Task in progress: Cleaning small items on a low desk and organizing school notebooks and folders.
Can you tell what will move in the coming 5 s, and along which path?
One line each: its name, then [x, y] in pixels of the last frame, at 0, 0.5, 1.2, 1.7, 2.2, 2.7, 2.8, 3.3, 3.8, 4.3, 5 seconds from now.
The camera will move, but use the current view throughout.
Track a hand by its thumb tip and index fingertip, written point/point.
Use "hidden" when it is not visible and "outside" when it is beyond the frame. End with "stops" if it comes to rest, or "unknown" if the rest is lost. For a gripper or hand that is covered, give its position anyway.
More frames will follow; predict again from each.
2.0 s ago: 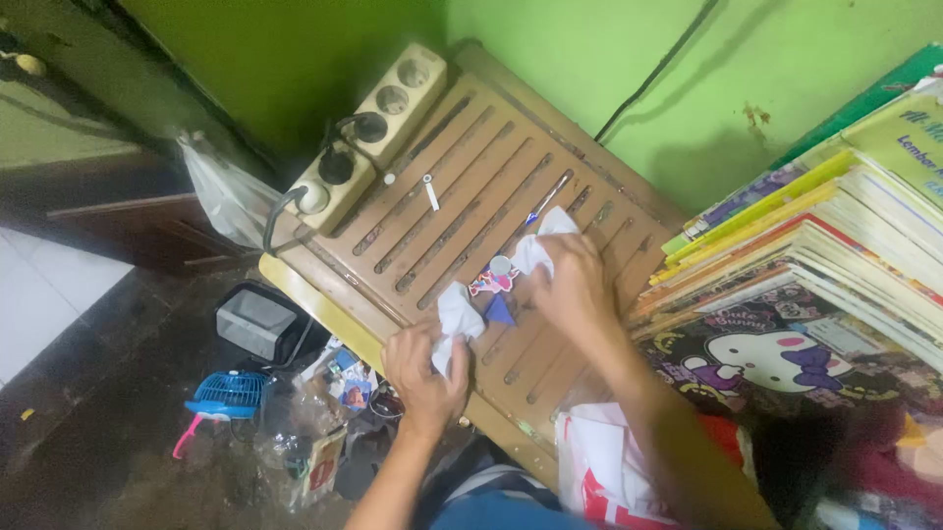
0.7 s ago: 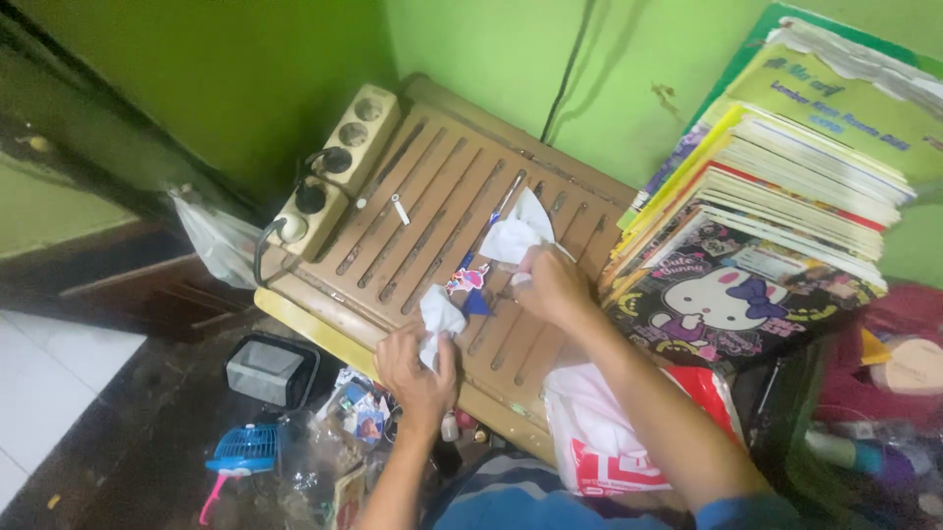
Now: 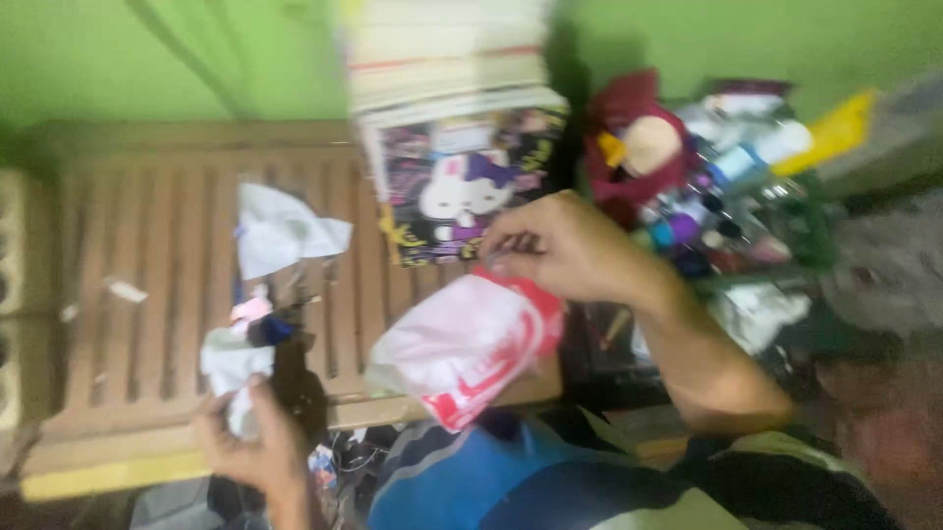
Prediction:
crumpled white tissue: [236, 365] [271, 337] [175, 418] [176, 418] [168, 388] [177, 389] [173, 388] [167, 384] [168, 383] [164, 385] [171, 361]
crumpled white tissue: [283, 231] [283, 231] [283, 231] [269, 283] [268, 268] [271, 181] [270, 179] [237, 238] [306, 236] [321, 175] [304, 189]
left hand: [260, 379]/[246, 396] [288, 354]/[277, 372] [196, 431]/[183, 447] [195, 432]/[154, 449] [192, 397]/[149, 416] [200, 400]/[161, 416] [200, 400]/[161, 418] [194, 394]/[155, 410] [192, 393]/[155, 407] [187, 394]/[150, 408] [202, 375]/[167, 388]
right hand: [501, 272]/[484, 253] [649, 343]/[646, 340] [359, 313]/[354, 293] [288, 292]/[266, 289] [265, 304]/[229, 294] [260, 208]/[233, 190] [256, 205]/[238, 198] [244, 250]/[222, 243] [287, 273]/[260, 260] [303, 213]/[285, 186] [307, 228]/[291, 199]

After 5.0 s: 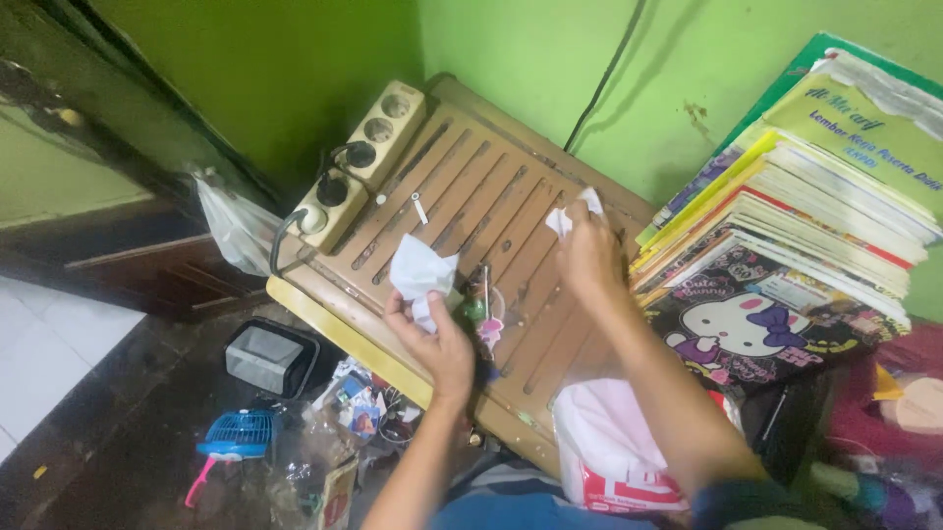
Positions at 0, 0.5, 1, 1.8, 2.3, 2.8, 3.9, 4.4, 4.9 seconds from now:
crumpled white tissue: [421, 272] [411, 281] [412, 282] [412, 277] [411, 274] [407, 274] [399, 279] [400, 279] [396, 286]
crumpled white tissue: [575, 213] [521, 281] [611, 221] [609, 204] [630, 213] [548, 303] [533, 269] [489, 277] [476, 186]
left hand: [432, 298]/[403, 287] [422, 304]/[394, 294] [420, 305]/[393, 295] [420, 302]/[393, 292] [419, 298]/[394, 289] [415, 295]/[390, 288] [401, 303]/[381, 291] [401, 304]/[381, 292] [408, 314]/[387, 303]
right hand: [561, 245]/[567, 217] [529, 306]/[519, 280] [590, 226]/[593, 205] [586, 229]/[593, 195] [595, 229]/[605, 197] [550, 295]/[550, 281] [517, 257]/[519, 243] [512, 267]/[499, 252] [507, 183]/[499, 165]

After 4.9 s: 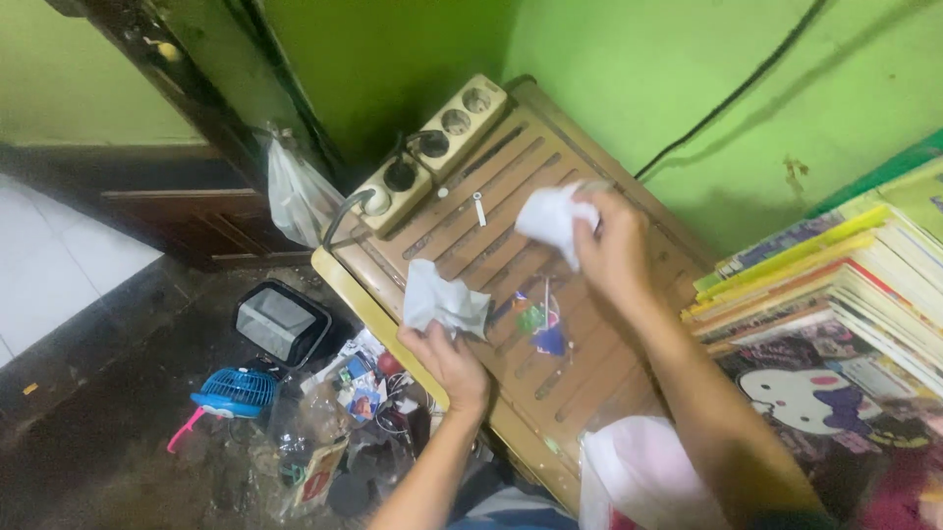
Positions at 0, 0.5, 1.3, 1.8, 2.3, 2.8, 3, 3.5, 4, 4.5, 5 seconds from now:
crumpled white tissue: [441, 300] [407, 288] [409, 284] [393, 282] [389, 283] [392, 281] stops
crumpled white tissue: [554, 218] [555, 202] [576, 209] [523, 166] [487, 196] [526, 145] [541, 139] [459, 243] [546, 163] [503, 198] [586, 179]
left hand: [447, 331]/[428, 316] [417, 325]/[394, 311] [416, 319]/[399, 307] [414, 321]/[393, 310] [414, 320]/[392, 310] [412, 320]/[391, 310] [415, 321]/[389, 310] [409, 318]/[392, 310] stops
right hand: [581, 219]/[576, 199] [533, 225]/[533, 208] [577, 229]/[571, 215] [533, 179]/[526, 162] [467, 213]/[452, 183] [532, 152]/[526, 137] [531, 161]/[531, 143] [433, 251]/[434, 239] [560, 177]/[561, 158] [500, 213]/[507, 199] [582, 202]/[597, 176]

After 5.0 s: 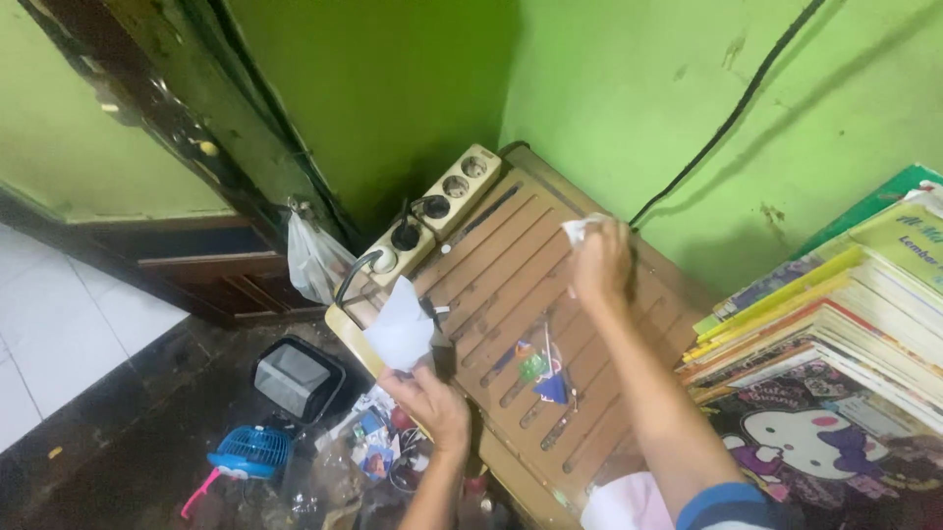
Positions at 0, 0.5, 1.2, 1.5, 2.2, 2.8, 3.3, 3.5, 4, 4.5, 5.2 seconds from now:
crumpled white tissue: [581, 230] [566, 250] [498, 288] [452, 327] [539, 318] [461, 360] [554, 337] [572, 309] [515, 349] [479, 295] [463, 283]
right hand: [578, 251]/[590, 227] [564, 269]/[573, 255] [501, 305]/[510, 293] [454, 339]/[463, 323] [531, 329]/[531, 312] [461, 372]/[465, 356] [562, 316]/[557, 317] [581, 304]/[580, 294] [526, 360]/[518, 348] [494, 284]/[477, 267] [480, 296]/[468, 286]

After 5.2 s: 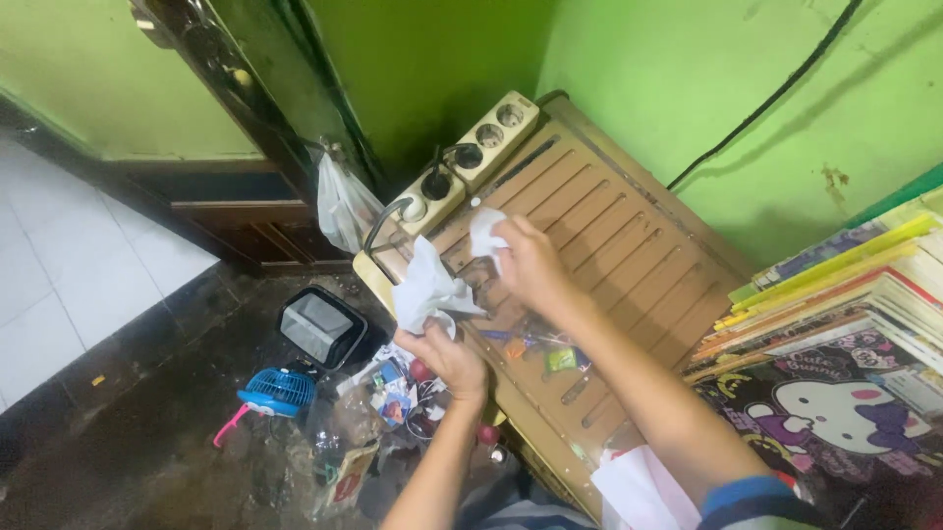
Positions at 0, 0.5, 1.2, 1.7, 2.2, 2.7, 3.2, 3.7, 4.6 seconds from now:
crumpled white tissue: [488, 234] [485, 277] [463, 280] [491, 261] [484, 231] [487, 245] [507, 276] [519, 252] [565, 302]
right hand: [505, 248]/[493, 237] [505, 275]/[488, 274] [470, 280]/[460, 271] [439, 298]/[430, 276] [498, 244]/[484, 237] [480, 278]/[464, 273] [481, 317]/[478, 307] [531, 256]/[518, 248] [558, 286]/[551, 275]

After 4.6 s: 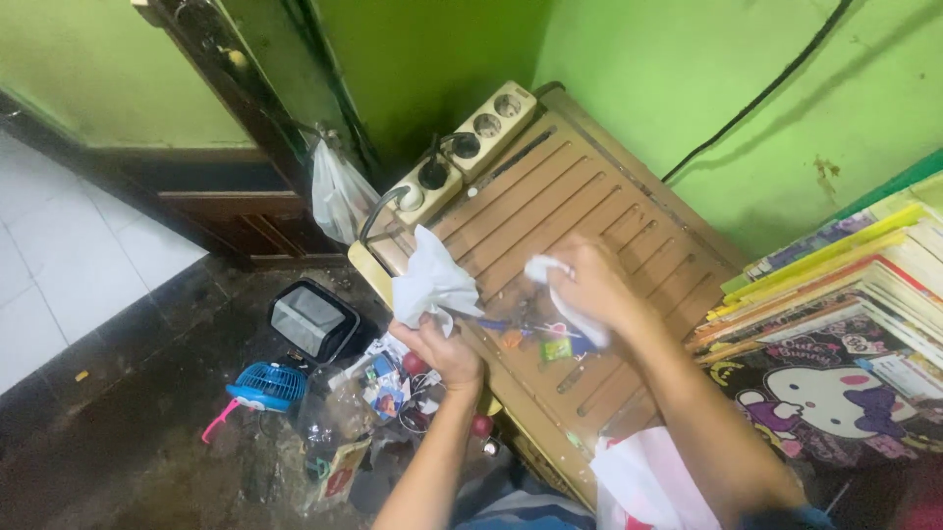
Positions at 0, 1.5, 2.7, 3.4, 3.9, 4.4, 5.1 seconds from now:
crumpled white tissue: [560, 289] [557, 308] [553, 313] [534, 326] [540, 344] [533, 404] [593, 380]
right hand: [553, 273]/[546, 262] [535, 342]/[514, 324] [525, 327]/[519, 314] [521, 376]/[510, 371] [532, 383]/[511, 369] [531, 390]/[529, 399] [612, 385]/[585, 356]

